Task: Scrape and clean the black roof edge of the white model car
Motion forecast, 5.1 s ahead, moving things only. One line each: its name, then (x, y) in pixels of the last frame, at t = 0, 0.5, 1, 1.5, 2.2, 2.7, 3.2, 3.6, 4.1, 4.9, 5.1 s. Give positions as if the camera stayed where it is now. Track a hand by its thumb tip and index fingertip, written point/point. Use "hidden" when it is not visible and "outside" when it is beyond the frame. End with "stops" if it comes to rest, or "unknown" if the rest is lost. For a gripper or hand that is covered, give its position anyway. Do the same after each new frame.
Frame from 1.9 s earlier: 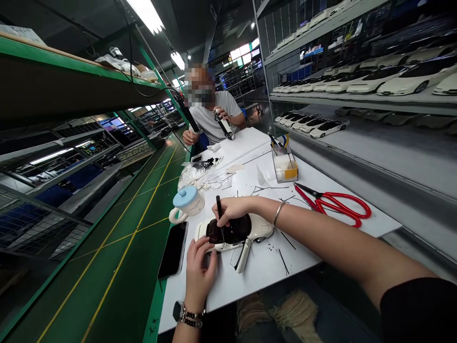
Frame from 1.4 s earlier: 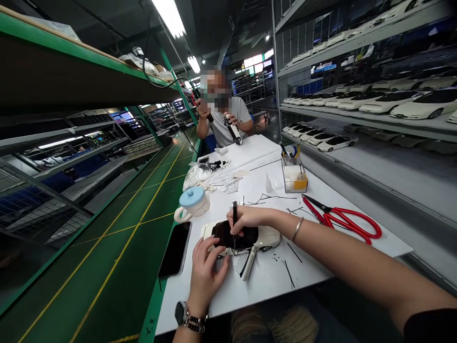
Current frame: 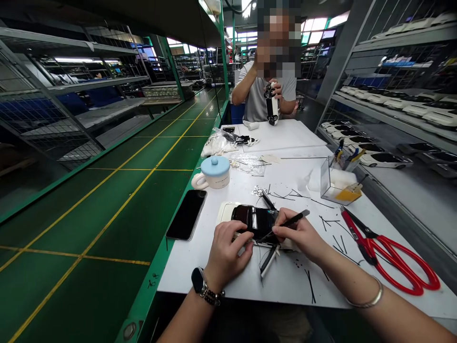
black metal tweezers: (287, 224) (288, 220) (293, 227) (287, 228) (285, 221) (287, 225) (280, 220) (292, 222) (291, 184) (282, 180) (285, 179)
left hand: (248, 240)/(253, 236) (251, 245)/(258, 247) (251, 240)/(256, 239) (240, 237)/(247, 235) (246, 238)/(250, 235) (250, 236)/(254, 235) (252, 246)/(258, 244) (249, 237)/(254, 236) (246, 243)/(255, 243) stops
right hand: (272, 227)/(282, 230) (274, 219)/(286, 226) (275, 233)/(286, 232) (272, 231)/(279, 232) (270, 225)/(281, 225) (271, 231)/(281, 230) (267, 220)/(278, 221) (270, 226)/(283, 227) (280, 184)/(287, 186) (274, 182)/(280, 183) (276, 182)/(282, 183)

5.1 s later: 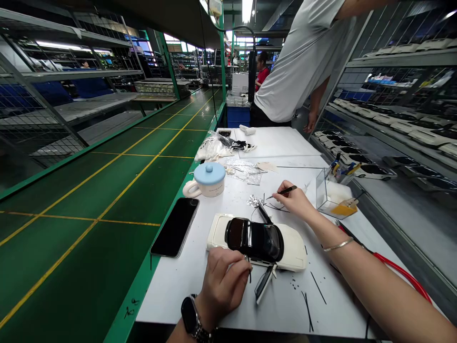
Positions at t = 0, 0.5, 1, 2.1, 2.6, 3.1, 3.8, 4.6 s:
black metal tweezers: (283, 191) (281, 190) (281, 187) (295, 193) (339, 224) (322, 283) (314, 281) (316, 285)
left hand: (240, 266)/(251, 267) (240, 266)/(250, 267) (240, 267)/(250, 268) (237, 260)/(247, 261) (250, 258)/(254, 262) (257, 265)/(261, 268) (257, 265)/(262, 267) (255, 261)/(258, 265)
right hand: (273, 194)/(279, 195) (272, 194)/(279, 194) (271, 192)/(278, 192) (284, 190)/(292, 196) (315, 216)/(329, 223) (307, 271)/(320, 282) (303, 272)/(316, 283) (301, 279)/(309, 283)

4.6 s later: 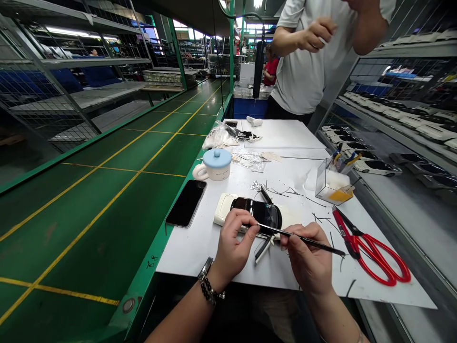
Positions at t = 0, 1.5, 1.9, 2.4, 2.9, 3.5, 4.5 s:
black metal tweezers: (303, 239) (310, 266) (321, 282) (292, 288) (316, 301) (318, 302) (324, 293)
left hand: (254, 225)/(257, 227) (256, 231)/(261, 230) (253, 232)/(260, 231) stops
right hand: (292, 236)/(298, 238) (296, 261)/(298, 261) (310, 278)/(309, 275) (283, 287)/(277, 284) (295, 301)/(293, 305) (295, 292)/(297, 288) (307, 295)/(307, 300)

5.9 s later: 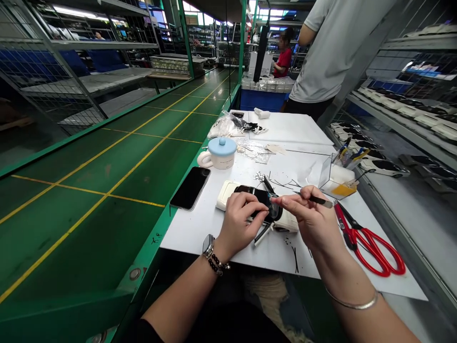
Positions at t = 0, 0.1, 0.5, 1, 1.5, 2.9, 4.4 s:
black metal tweezers: (311, 198) (310, 197) (312, 200) (306, 204) (307, 208) (305, 211) (301, 212)
left hand: (265, 210)/(268, 210) (266, 210)/(269, 211) (268, 211)/(270, 211) (268, 212)/(269, 212) (267, 213)/(270, 214) (270, 217)/(268, 219) (271, 219)/(267, 223)
right hand: (282, 198)/(304, 198) (280, 198)/(301, 196) (280, 202)/(303, 199) (278, 202)/(299, 203) (278, 206)/(300, 207) (274, 208)/(299, 212) (272, 211)/(295, 214)

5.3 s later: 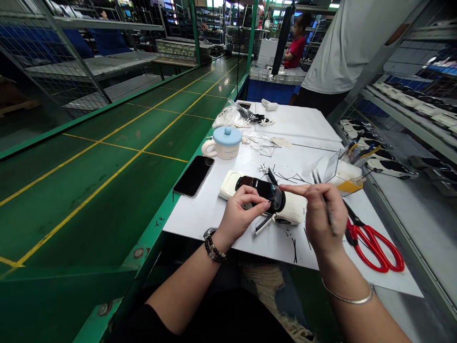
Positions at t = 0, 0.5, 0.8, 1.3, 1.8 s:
black metal tweezers: (325, 203) (317, 223) (316, 222) (316, 220) (317, 217)
left hand: (270, 205)/(269, 205) (269, 205)/(268, 204) (268, 205)/(269, 204) (267, 205)/(268, 197) (253, 202)/(254, 195)
right hand: (310, 191)/(307, 198) (301, 223)/(311, 218) (300, 221)/(310, 220) (302, 218)/(312, 218) (304, 215)/(314, 216)

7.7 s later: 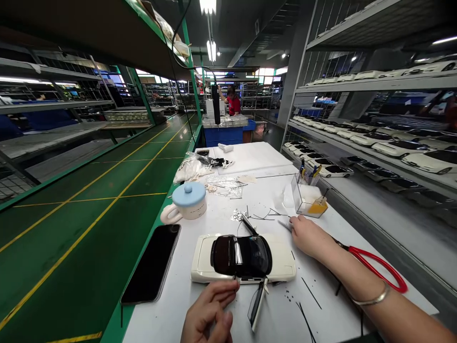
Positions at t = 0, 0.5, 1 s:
black metal tweezers: (287, 227) (290, 242) (290, 242)
small white glue bottle: (280, 203) (279, 205) (266, 261)
right hand: (298, 229)/(293, 228) (275, 205)/(280, 202) (294, 241)/(297, 237)

